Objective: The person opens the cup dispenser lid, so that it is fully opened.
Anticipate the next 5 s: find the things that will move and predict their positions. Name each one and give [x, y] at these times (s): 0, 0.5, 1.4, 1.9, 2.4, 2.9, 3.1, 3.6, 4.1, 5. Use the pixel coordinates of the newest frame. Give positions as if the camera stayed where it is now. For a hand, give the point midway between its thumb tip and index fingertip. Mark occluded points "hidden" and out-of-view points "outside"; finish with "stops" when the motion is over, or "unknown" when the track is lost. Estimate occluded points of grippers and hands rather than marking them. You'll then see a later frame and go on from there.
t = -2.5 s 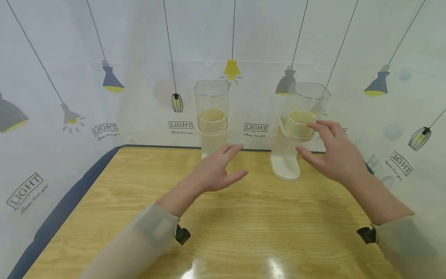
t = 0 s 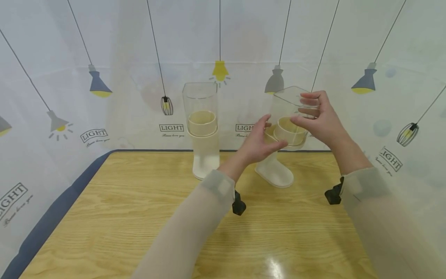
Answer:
right hand: [293, 107] [292, 109] [291, 105] [288, 104] [289, 102] [287, 103] [286, 102] [285, 102] [285, 101] [284, 98]

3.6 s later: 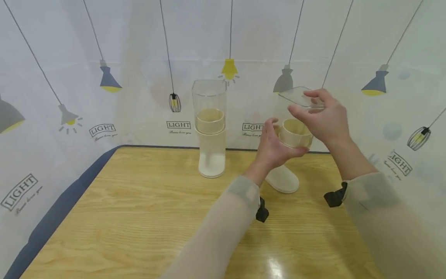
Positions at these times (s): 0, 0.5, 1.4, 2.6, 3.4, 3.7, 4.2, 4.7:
clear plastic dispenser lid: [298, 116] [301, 116] [300, 114] [354, 92] [359, 135] [357, 151] [350, 159] [348, 156]
left hand: [289, 134] [289, 134] [289, 133] [280, 135] [281, 133] [282, 132] stops
right hand: [294, 102] [295, 101] [294, 98] [346, 81] [354, 122] [351, 137] [349, 145] [345, 143]

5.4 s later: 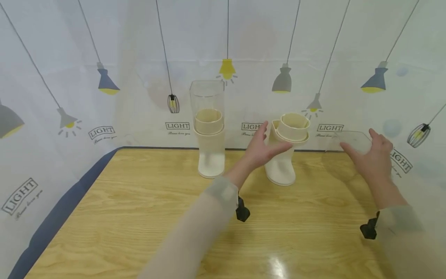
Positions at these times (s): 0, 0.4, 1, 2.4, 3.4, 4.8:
clear plastic dispenser lid: [208, 106] [208, 106] [208, 106] [208, 106] [209, 112] [212, 115]
cream cup dispenser body: [210, 143] [210, 143] [210, 143] [210, 143] [210, 148] [213, 153]
left hand: [276, 132] [266, 142] [235, 152] [200, 124] [207, 127] [214, 132]
right hand: [352, 136] [340, 135] [294, 143] [221, 99] [216, 105] [216, 108]

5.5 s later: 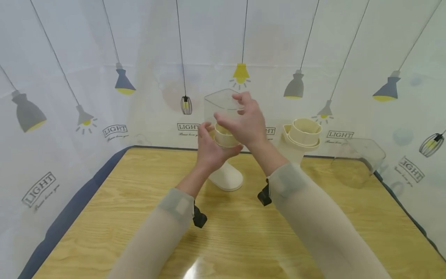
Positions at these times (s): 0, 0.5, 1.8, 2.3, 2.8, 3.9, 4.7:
clear plastic dispenser lid: [224, 117] [226, 117] [226, 115] [232, 110] [253, 102] [327, 123] [365, 151]
right hand: [225, 107] [225, 107] [224, 100] [233, 94] [252, 91] [329, 112] [371, 139]

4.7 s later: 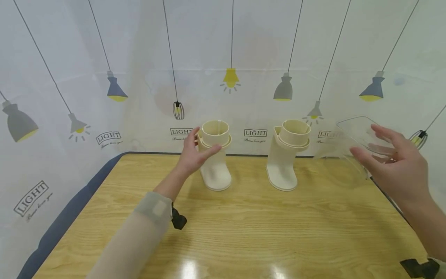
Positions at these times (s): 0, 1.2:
clear plastic dispenser lid: [351, 149] [369, 188]
right hand: [355, 138] [370, 173]

